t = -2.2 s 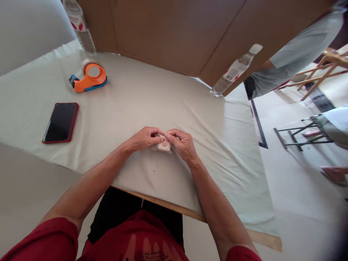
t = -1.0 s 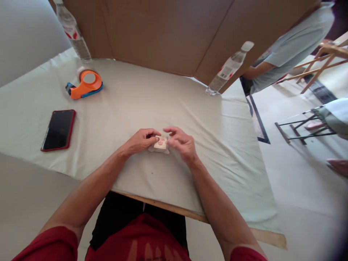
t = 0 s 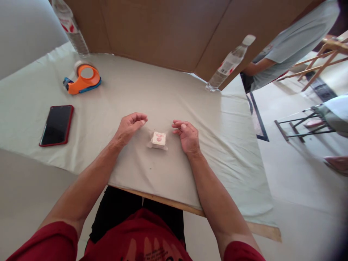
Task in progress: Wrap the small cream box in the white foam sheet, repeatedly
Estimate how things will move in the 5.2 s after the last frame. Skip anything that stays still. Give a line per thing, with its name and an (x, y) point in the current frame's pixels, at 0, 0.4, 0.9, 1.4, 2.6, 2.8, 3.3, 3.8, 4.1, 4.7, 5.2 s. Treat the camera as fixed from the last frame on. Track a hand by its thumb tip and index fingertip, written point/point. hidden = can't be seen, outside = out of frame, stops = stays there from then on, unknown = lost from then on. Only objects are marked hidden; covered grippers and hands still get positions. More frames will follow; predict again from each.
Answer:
small cream box: (159, 139) (159, 139) (160, 139) (160, 139) (159, 139) (160, 141) (161, 142) (162, 147) (156, 154) (150, 151) (157, 141)
white foam sheet: (158, 142) (158, 142) (159, 141) (159, 142) (160, 141) (161, 142) (161, 142) (165, 142) (164, 144) (154, 137) (162, 129)
left hand: (146, 121)/(146, 118) (155, 134)/(157, 125) (158, 140)/(162, 127) (147, 123)/(149, 121) (158, 140)/(157, 128) (161, 141)/(159, 127) (161, 142)/(160, 128) (163, 150)/(165, 124) (163, 136)/(164, 136) (155, 125)/(150, 129) (145, 116)/(141, 119)
right hand: (181, 124)/(177, 125) (172, 131)/(170, 125) (160, 146)/(159, 135) (171, 131)/(169, 126) (160, 136)/(162, 134) (163, 132)/(161, 134) (162, 135)/(160, 137) (176, 124)/(173, 127) (179, 121)/(179, 127) (151, 140)/(157, 134) (170, 126)/(169, 128)

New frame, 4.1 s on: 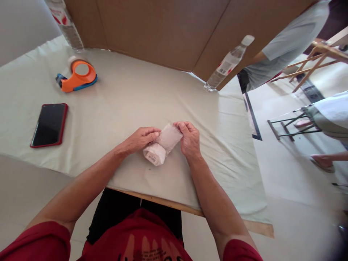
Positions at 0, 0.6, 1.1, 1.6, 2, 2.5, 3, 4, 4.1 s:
small cream box: (155, 154) (149, 151) (156, 142) (153, 143) (159, 135) (159, 135) (159, 134) (200, 139) (200, 139)
white foam sheet: (163, 144) (153, 137) (161, 129) (160, 132) (160, 125) (159, 126) (158, 135) stops
left hand: (162, 137)/(163, 136) (154, 125)/(149, 129) (144, 116)/(139, 118) (149, 131)/(148, 130) (133, 116)/(131, 108) (150, 126)/(151, 115) (156, 147)/(158, 120) (157, 156)/(158, 125) (157, 157)/(157, 125)
right hand: (179, 121)/(178, 127) (150, 141)/(156, 134) (169, 126)/(168, 128) (170, 125)/(167, 127) (189, 121)/(194, 118) (170, 133)/(166, 136) (158, 144)/(157, 127) (161, 136)/(157, 124) (161, 134)/(160, 124)

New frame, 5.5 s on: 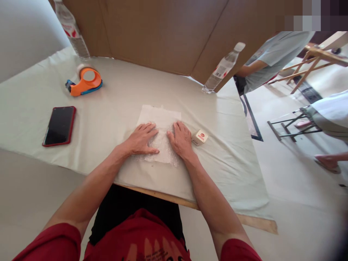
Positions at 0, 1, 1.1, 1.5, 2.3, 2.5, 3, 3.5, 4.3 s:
small cream box: (200, 137) (159, 135) (159, 136) (159, 136) (159, 134) (161, 135) (159, 136) (159, 138) (155, 140)
white foam sheet: (160, 135) (157, 135) (157, 135) (157, 136) (158, 124) (159, 125) (160, 124) (161, 131) (164, 128)
left hand: (158, 152)/(159, 132) (145, 136)/(154, 122) (145, 136)/(155, 123) (144, 135)/(154, 126) (155, 134)/(157, 130) (156, 141)/(155, 135) (155, 135)/(152, 137) stops
right hand: (168, 131)/(171, 123) (160, 144)/(159, 126) (162, 143)/(160, 129) (163, 140)/(165, 127) (163, 135)/(163, 139) (165, 133)/(165, 137) (164, 134)/(165, 138) (164, 133)/(165, 137) (156, 141)/(153, 141)

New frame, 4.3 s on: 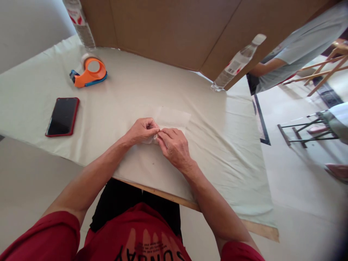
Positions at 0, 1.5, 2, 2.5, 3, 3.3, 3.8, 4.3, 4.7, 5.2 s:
small cream box: (157, 137) (156, 136) (161, 139) (165, 138) (166, 137) (166, 137) (166, 137) (168, 137) (167, 137) hidden
left hand: (160, 130)/(155, 132) (155, 130)/(150, 131) (153, 139)/(163, 139) (161, 137)/(162, 135) (161, 137)/(162, 135) (162, 137)/(162, 135) (162, 137)/(163, 135) (162, 137)/(162, 134) (162, 138)/(163, 135) (162, 136)/(163, 124)
right hand: (158, 138)/(155, 138) (157, 141)/(156, 133) (168, 143)/(161, 141) (178, 139)/(186, 130) (180, 136)/(187, 127) (182, 138)/(189, 129) (179, 134)/(187, 126) (175, 134)/(183, 126) (170, 130)/(175, 120) (167, 138)/(166, 123)

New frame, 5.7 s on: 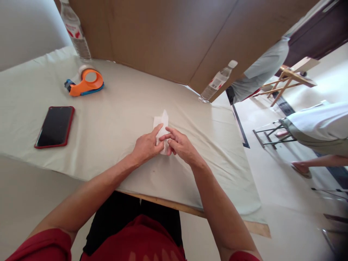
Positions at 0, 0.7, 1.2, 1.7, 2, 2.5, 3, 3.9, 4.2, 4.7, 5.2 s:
white foam sheet: (162, 130) (161, 135) (164, 133) (163, 142) (160, 145) (160, 147) (158, 141) (159, 136) (160, 137) stops
left hand: (159, 143)/(161, 126) (160, 142)/(162, 140) (161, 142)/(159, 139) (160, 142)/(161, 135) (157, 145)/(159, 138) (157, 144)/(159, 138) (159, 143)/(161, 138) (156, 138)/(155, 138) stops
right hand: (169, 142)/(162, 128) (160, 126)/(163, 126) (162, 125)/(162, 123) (162, 141)/(161, 141) (160, 155)/(159, 144) (161, 152)/(157, 141) (160, 139)/(158, 137) (162, 141)/(160, 134) (162, 141)/(156, 138) (160, 140)/(155, 144) (154, 148)/(156, 137)

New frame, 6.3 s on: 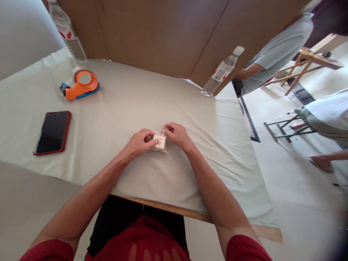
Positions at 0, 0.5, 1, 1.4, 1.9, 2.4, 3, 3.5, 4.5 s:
left hand: (158, 140)/(157, 138) (159, 141)/(156, 138) (159, 140)/(155, 127) (160, 139)/(159, 137) (158, 138)/(159, 136) (159, 138)/(157, 130) (147, 130)/(147, 126) (149, 133)/(149, 132) (154, 136)/(153, 126)
right hand: (163, 131)/(163, 129) (163, 130)/(163, 132) (162, 133)/(162, 135) (162, 135)/(159, 138) (164, 140)/(158, 137) (158, 146)/(156, 135) (176, 133)/(176, 128) (172, 137)/(172, 128) (167, 141)/(166, 129)

